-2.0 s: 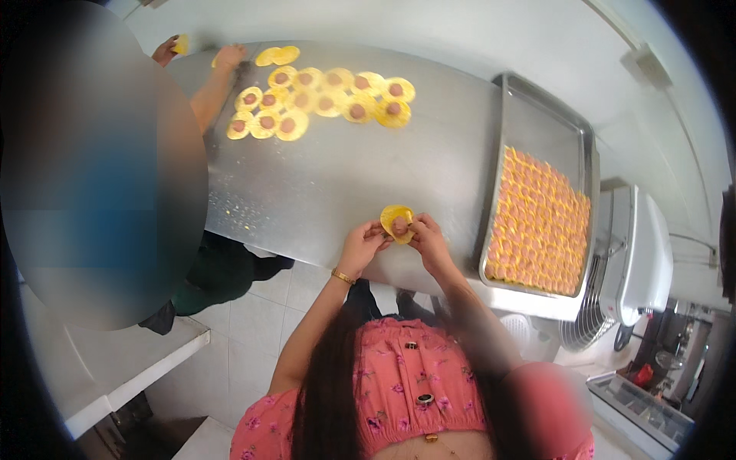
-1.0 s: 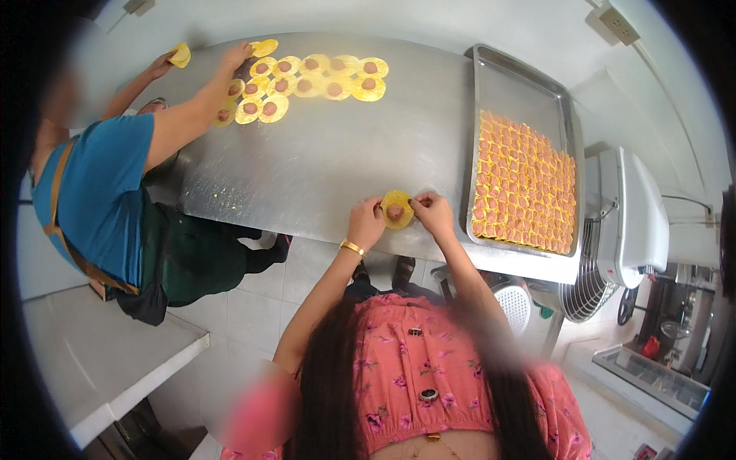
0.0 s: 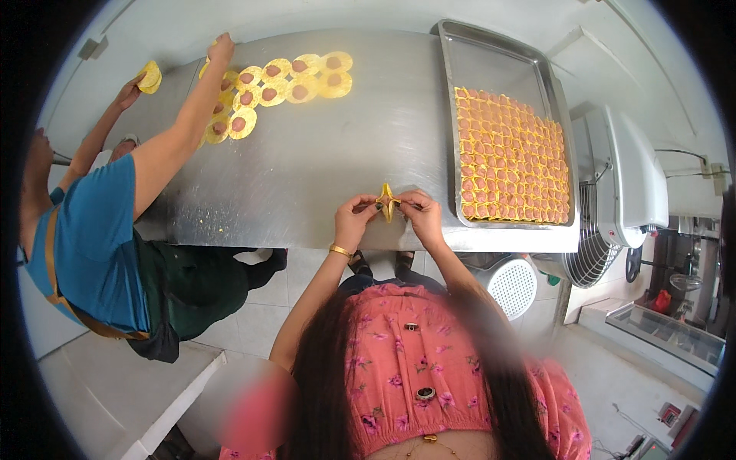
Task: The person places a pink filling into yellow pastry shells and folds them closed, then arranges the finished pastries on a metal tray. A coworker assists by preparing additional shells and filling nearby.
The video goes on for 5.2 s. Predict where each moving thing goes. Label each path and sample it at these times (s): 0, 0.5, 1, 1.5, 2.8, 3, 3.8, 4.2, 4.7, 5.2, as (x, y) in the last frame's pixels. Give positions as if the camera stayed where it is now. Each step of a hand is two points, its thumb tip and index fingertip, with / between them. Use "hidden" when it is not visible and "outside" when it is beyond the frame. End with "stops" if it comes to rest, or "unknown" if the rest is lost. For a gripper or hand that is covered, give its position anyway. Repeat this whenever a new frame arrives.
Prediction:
yellow pastry shell with pink filling: (386, 204) (390, 192) (400, 217) (402, 222) (407, 220) (408, 220) (408, 222) (410, 220) stops
left hand: (376, 205)/(377, 199) (378, 198)/(376, 191) (388, 224)/(386, 220) (399, 231)/(396, 218) (404, 227)/(397, 218) (404, 222)/(396, 214) (405, 231)/(399, 218) (405, 227)/(399, 214) (403, 222)/(399, 211) (407, 219)/(407, 208)
right hand: (400, 206)/(397, 197) (401, 206)/(403, 191) (407, 224)/(404, 207) (414, 226)/(405, 213) (413, 229)/(408, 209) (415, 224)/(411, 206) (414, 224)/(409, 210) (412, 224)/(409, 210) (423, 221)/(420, 204) (414, 221)/(415, 207)

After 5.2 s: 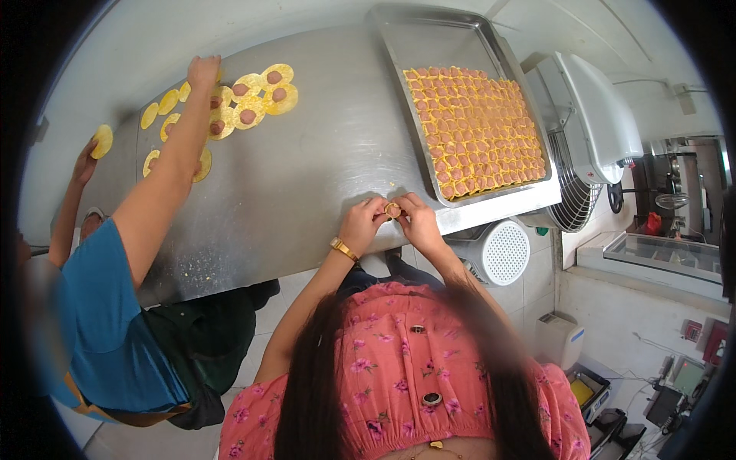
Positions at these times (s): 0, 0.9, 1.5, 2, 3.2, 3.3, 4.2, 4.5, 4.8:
yellow pastry shell with pink filling: (392, 210) (487, 85) (473, 78) stops
left hand: (388, 214)/(385, 204) (318, 234)/(314, 225) (347, 261)/(343, 250) (354, 256)/(349, 244) (366, 258)/(361, 249) stops
right hand: (396, 215)/(393, 201) (489, 93)/(486, 79) (479, 80)/(469, 76) (482, 82)/(471, 79) (479, 82)/(471, 79) (479, 82)/(471, 78) (481, 77)/(469, 74) (477, 82)/(462, 77) (479, 75)/(467, 73)

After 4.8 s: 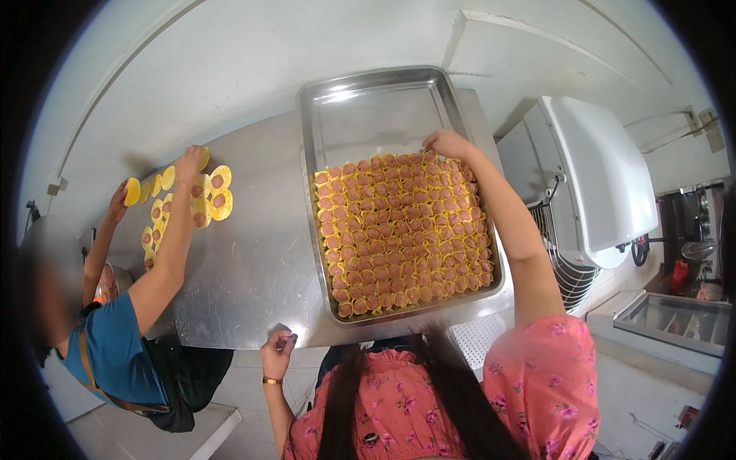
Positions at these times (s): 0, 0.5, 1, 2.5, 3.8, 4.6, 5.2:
yellow pastry shell with pink filling: (221, 204) (221, 204) (221, 204) (221, 204) (277, 299) (282, 295) (285, 299)
left hand: (291, 342)/(288, 335) (291, 340)/(288, 335) (289, 342)/(288, 336) (250, 259)/(248, 258) (262, 314)/(253, 302) (271, 308)/(266, 293) (279, 310)/(276, 302)
right hand: (433, 149)/(422, 145) (429, 153)/(416, 149) (422, 150)/(412, 148) (451, 157)/(437, 145) (287, 300)/(289, 295) (288, 302)/(283, 292) (288, 310)/(285, 302)

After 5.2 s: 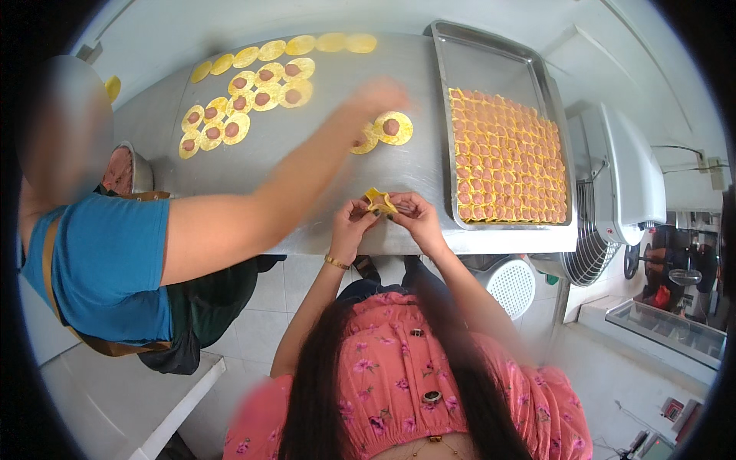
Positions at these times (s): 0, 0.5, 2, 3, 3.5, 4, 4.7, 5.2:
yellow pastry shell with pink filling: (379, 202) (392, 215) (410, 222) (412, 223) (413, 222) (416, 223) (413, 223) (437, 204)
left hand: (371, 213)/(369, 203) (378, 224)/(376, 218) (404, 230)/(400, 217) (407, 227)/(402, 217) (411, 231)/(405, 223) (409, 229)/(406, 219) (405, 230)/(402, 221) (325, 226)/(317, 219)
right hand: (393, 210)/(392, 200) (404, 220)/(401, 206) (421, 225)/(416, 212) (424, 225)/(417, 213) (423, 231)/(417, 213) (425, 227)/(418, 213) (421, 230)/(413, 210) (448, 206)/(445, 190)

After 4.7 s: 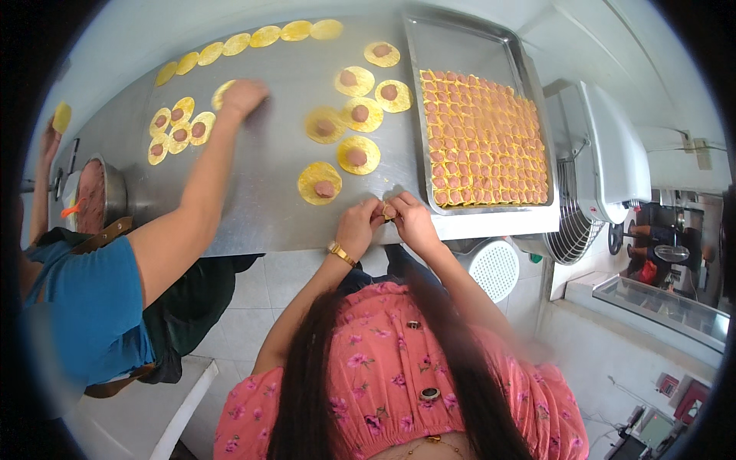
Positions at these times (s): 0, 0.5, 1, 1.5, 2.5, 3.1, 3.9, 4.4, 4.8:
yellow pastry shell with pink filling: (389, 210) (418, 188) (508, 84) (502, 96) hidden hidden hidden hidden hidden
yellow pastry shell with pink filling: (320, 184) (320, 184) (320, 184) (317, 189) (317, 191) (360, 223) (366, 213) (370, 204) (373, 196)
left hand: (380, 218)/(377, 210) (299, 221)/(290, 213) (292, 212)/(287, 213) (291, 222)/(287, 223) (297, 210)/(295, 204) (337, 215)/(342, 211) (356, 228)/(354, 207) (354, 210)/(356, 204) (360, 211)/(354, 200)
right hand: (397, 218)/(387, 198) (423, 192)/(419, 175) (509, 88)/(509, 81) (507, 98)/(499, 94) (469, 96)/(460, 82) (370, 206)/(367, 204) (379, 220)/(371, 206) (382, 207)/(376, 200) (383, 206)/(381, 194)

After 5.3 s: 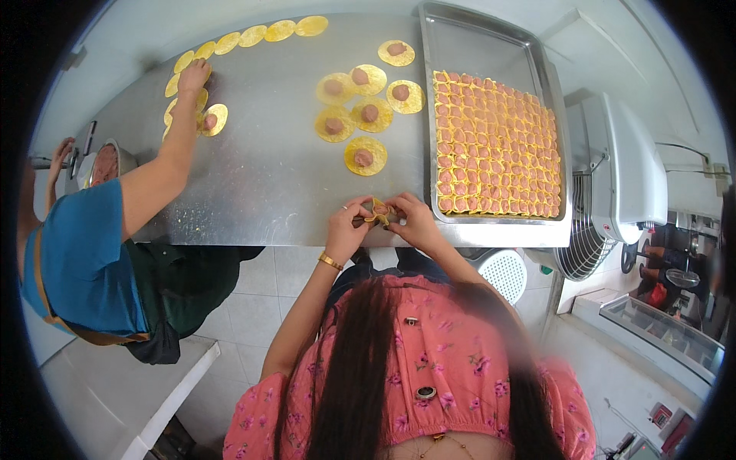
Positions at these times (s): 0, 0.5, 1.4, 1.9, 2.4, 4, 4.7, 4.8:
yellow pastry shell with pink filling: (378, 213) (386, 218) (387, 219) (384, 220) (383, 220) (385, 213) (525, 105) (543, 95)
left hand: (369, 221)/(368, 215) (381, 225)/(377, 213) (383, 226)/(376, 213) (379, 226)/(374, 213) (377, 228)/(373, 217) (374, 219)/(375, 208) (329, 233)/(329, 225) (328, 238)/(328, 230)
right hand: (390, 222)/(387, 206) (400, 221)/(392, 209) (400, 222)/(391, 209) (394, 224)/(386, 212) (392, 225)/(387, 212) (393, 219)/(385, 205) (524, 112)/(522, 105) (542, 98)/(539, 92)

